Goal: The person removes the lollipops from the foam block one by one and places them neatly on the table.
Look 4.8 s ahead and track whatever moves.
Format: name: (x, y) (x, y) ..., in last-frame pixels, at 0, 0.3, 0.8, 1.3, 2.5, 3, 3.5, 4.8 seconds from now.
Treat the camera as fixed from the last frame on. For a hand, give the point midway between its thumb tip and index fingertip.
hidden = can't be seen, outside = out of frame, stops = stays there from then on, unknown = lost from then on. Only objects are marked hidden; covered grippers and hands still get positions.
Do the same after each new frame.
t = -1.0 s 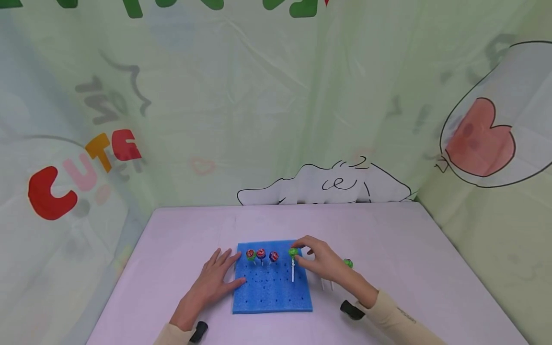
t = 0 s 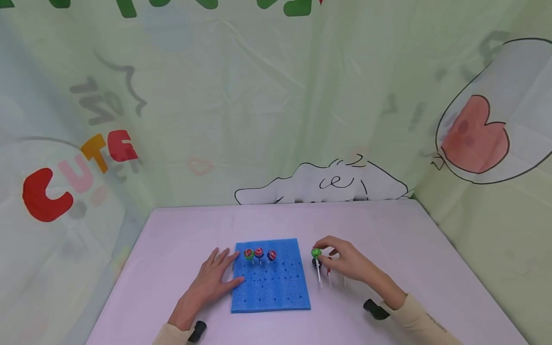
green lollipop: (317, 254) (324, 255) (338, 255) (349, 256) (356, 263) stops
right hand: (329, 253) (337, 253) (349, 252) (361, 254) (369, 264) (366, 261) (357, 258) (314, 255)

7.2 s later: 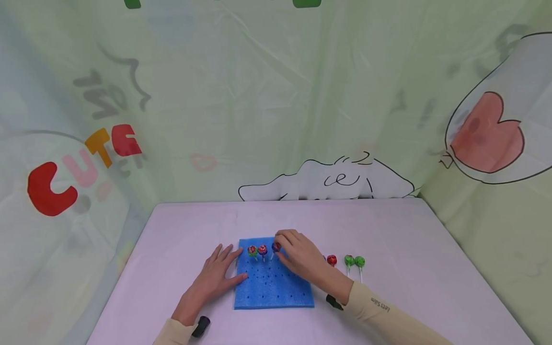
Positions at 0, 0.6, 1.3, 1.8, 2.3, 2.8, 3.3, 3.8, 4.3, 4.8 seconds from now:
purple lollipop: (277, 247) (280, 243) (282, 255) (291, 256) (304, 254) (313, 253) (326, 253) (338, 254) (346, 256) (355, 259)
right hand: (288, 248) (292, 243) (294, 254) (304, 255) (316, 254) (324, 252) (338, 252) (349, 253) (357, 255) (366, 257)

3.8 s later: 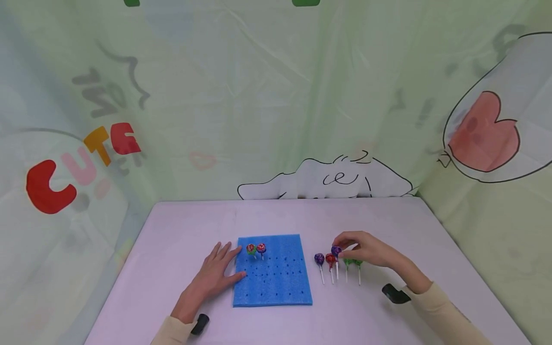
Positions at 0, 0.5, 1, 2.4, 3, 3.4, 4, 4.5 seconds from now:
purple lollipop: (336, 252) (344, 255) (353, 257) (369, 260) stops
right hand: (348, 251) (355, 253) (364, 256) (380, 260) (378, 260) (378, 259) (367, 246) (347, 244)

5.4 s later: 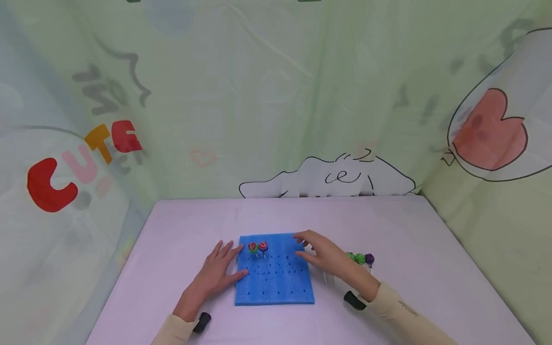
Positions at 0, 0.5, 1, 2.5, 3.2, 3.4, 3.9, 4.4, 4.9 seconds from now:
purple lollipop: (263, 247) (263, 247) (263, 247) (263, 244) (271, 253) (274, 255) (286, 254) (299, 253) (311, 253)
right hand: (307, 245) (292, 248) (278, 249) (276, 245) (283, 254) (286, 255) (298, 253) (312, 253) (323, 253)

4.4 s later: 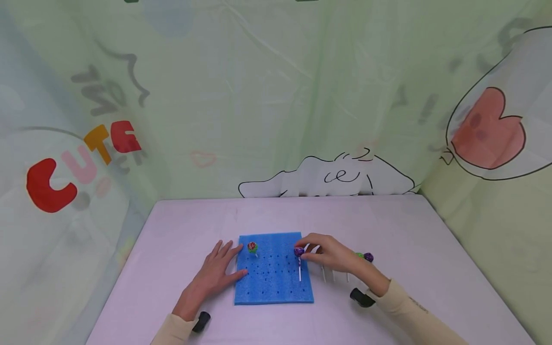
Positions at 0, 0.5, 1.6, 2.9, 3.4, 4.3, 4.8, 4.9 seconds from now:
purple lollipop: (298, 252) (310, 252) (333, 254) (367, 254) (378, 257) stops
right hand: (311, 252) (323, 252) (346, 252) (377, 253) (388, 258) (390, 259) (389, 256) (385, 252)

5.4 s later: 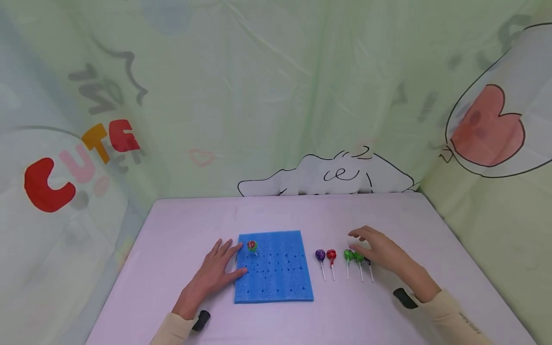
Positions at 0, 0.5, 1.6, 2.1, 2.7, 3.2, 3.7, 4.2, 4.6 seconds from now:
green lollipop: (252, 246) (252, 246) (252, 246) (252, 246) (253, 247) (252, 246) (253, 244) (264, 246) (270, 249)
right hand: (362, 242) (335, 246) (286, 253) (269, 250) (263, 249) (263, 248) (264, 245) (275, 246) (281, 248)

